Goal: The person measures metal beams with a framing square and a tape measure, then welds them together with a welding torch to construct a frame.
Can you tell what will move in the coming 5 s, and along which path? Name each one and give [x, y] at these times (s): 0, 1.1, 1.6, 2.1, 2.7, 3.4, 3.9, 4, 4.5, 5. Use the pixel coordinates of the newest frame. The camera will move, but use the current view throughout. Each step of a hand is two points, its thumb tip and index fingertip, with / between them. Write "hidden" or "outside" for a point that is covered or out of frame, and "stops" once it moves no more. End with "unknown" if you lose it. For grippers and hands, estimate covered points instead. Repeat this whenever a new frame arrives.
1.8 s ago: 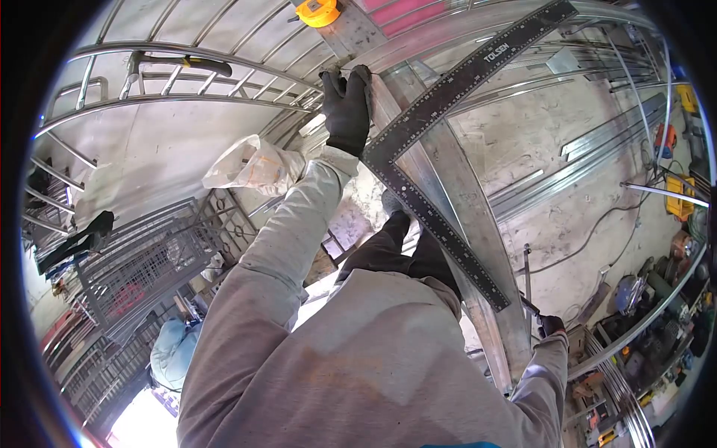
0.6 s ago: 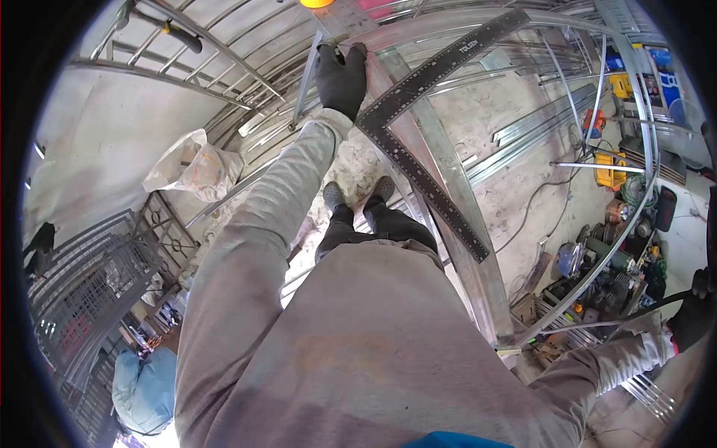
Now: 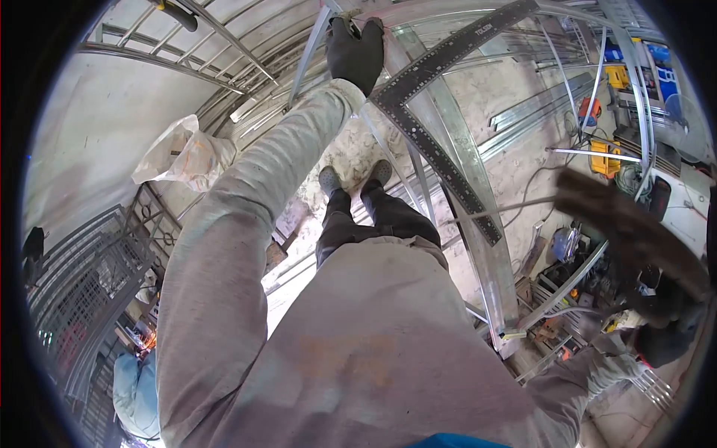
black welding electrode holder with cable: [627, 233] [347, 152] [366, 173] [382, 162] [352, 171] [474, 210] [700, 236] [686, 165] outside outside
left hand: [379, 24]/[353, 26] [376, 21]/[359, 16] [374, 20]/[358, 16] [377, 20]/[360, 15] [381, 19]/[366, 19] [383, 21]/[364, 14] [377, 22]/[359, 16] stops
right hand: [697, 315]/[700, 297] [371, 173]/[369, 156] [382, 181]/[375, 169] [392, 171]/[387, 162] [368, 182]/[375, 177] [545, 260]/[529, 251] [697, 264]/[706, 206] [696, 196]/[690, 136] outside [400, 14]/[393, 0]

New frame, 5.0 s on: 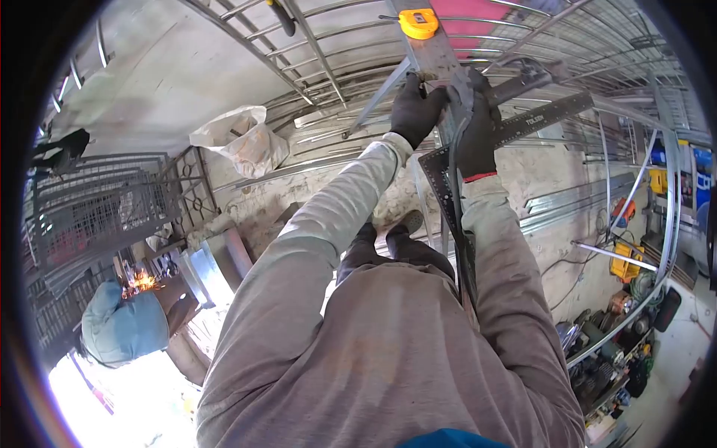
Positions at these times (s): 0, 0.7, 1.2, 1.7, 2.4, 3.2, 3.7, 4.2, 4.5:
black welding electrode holder with cable: [515, 85] [523, 121] [484, 78] [358, 54] [319, 142] [320, 146] [332, 140] stops
left hand: [444, 93]/[433, 84] [441, 78]/[426, 70] [479, 94]/[465, 88] [382, 89]/[381, 82] [313, 180]/[322, 178] [305, 173]/[319, 169] [312, 165]/[321, 176] [316, 174]/[322, 175] [317, 174]/[321, 178]
right hand: [464, 93]/[463, 78] [441, 95]/[448, 79] [420, 113]/[420, 91] [445, 103]/[452, 78] [443, 105]/[449, 73] [442, 106]/[440, 73] [437, 107]/[440, 77] [441, 103]/[439, 77] [436, 100]/[436, 72]

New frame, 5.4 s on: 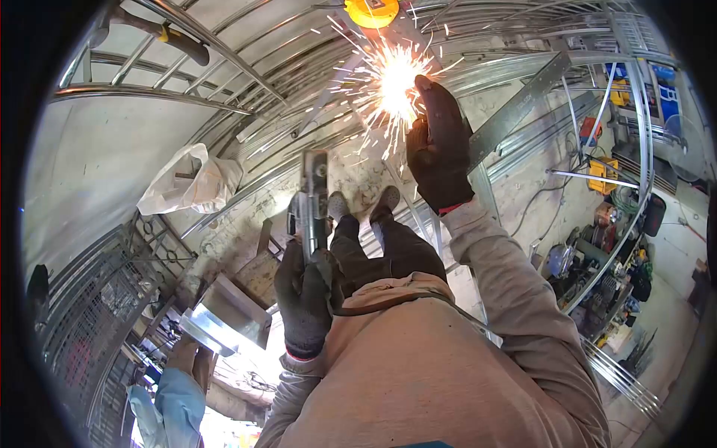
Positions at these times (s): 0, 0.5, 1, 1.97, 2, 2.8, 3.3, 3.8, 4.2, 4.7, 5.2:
right hand: [425, 121]/[422, 83] [429, 118]/[423, 81] [428, 120]/[420, 85] [421, 133]/[426, 97] [419, 139]/[428, 102] [428, 120]/[418, 85] stops

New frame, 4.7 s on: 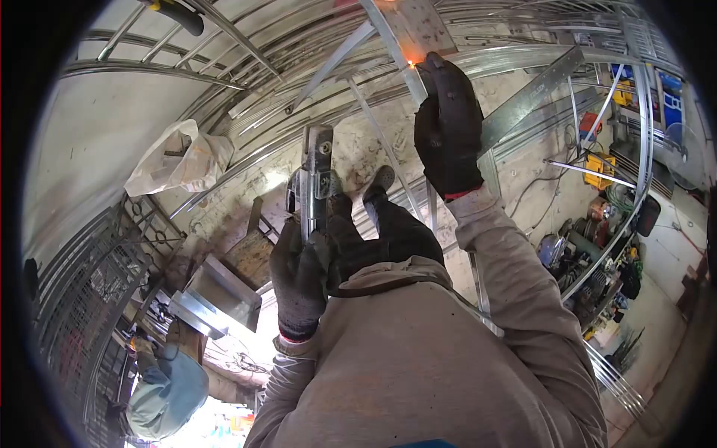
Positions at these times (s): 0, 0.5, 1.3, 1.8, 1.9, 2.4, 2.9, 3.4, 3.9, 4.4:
black welding electrode holder with cable: [315, 179] [317, 180] [309, 184] [296, 180] [291, 184] [316, 184] [269, 203] [261, 233] [264, 243] [277, 255]
left hand: [311, 236]/[321, 226] [311, 237]/[317, 227] [290, 215]/[326, 227] [302, 232]/[320, 222] [298, 226]/[316, 210] [315, 235]/[325, 225] [299, 247]/[303, 219] [299, 271]/[299, 252] [299, 279]/[296, 254] [316, 297]/[317, 266]

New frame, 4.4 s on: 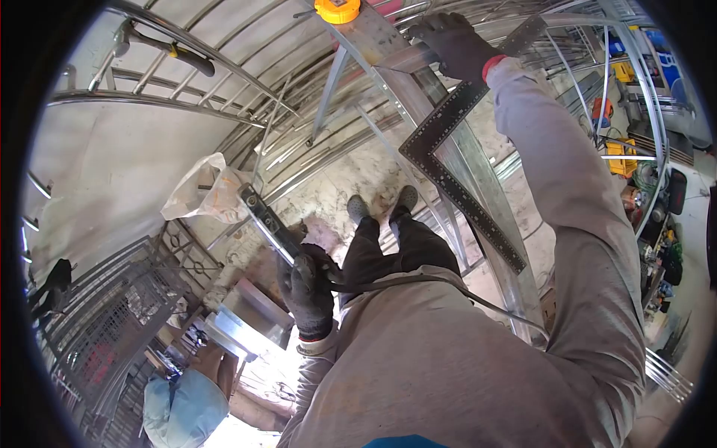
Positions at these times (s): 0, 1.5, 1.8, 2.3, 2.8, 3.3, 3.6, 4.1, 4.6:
black welding electrode holder with cable: [269, 224] [575, 213] [542, 225] [535, 244] [545, 259] [547, 261] [541, 265] stops
orange tape measure: [337, 9] [337, 9] [337, 9] [337, 9] hidden hidden hidden [338, 1] outside
left hand: [300, 260]/[307, 238] [608, 255]/[609, 269] [577, 254]/[581, 266] [589, 242]/[580, 238] [344, 147]/[334, 128] [395, 267]/[392, 260] [360, 245]/[345, 230] [334, 20]/[330, 2] outside
right hand: [431, 50]/[412, 31] [592, 332]/[605, 326] [574, 281]/[585, 272] [561, 258]/[563, 255] [564, 263]/[564, 262] [561, 273]/[565, 261] [558, 258]/[569, 245] [535, 279]/[547, 269] [542, 298]/[559, 294]

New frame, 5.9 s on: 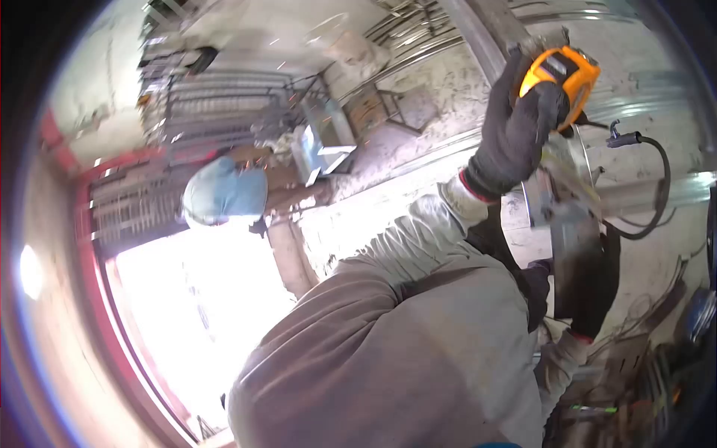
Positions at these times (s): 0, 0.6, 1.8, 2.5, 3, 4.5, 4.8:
orange tape measure: [559, 86] [566, 379] [597, 368] [537, 366] [413, 364] [526, 334] [504, 295]
left hand: [543, 90]/[539, 57] [588, 309]/[605, 267] [590, 307]/[556, 296] [499, 325]/[521, 291] [489, 350]/[450, 305] outside outside
right hand: [596, 247]/[606, 229] [579, 251]/[587, 228] unknown

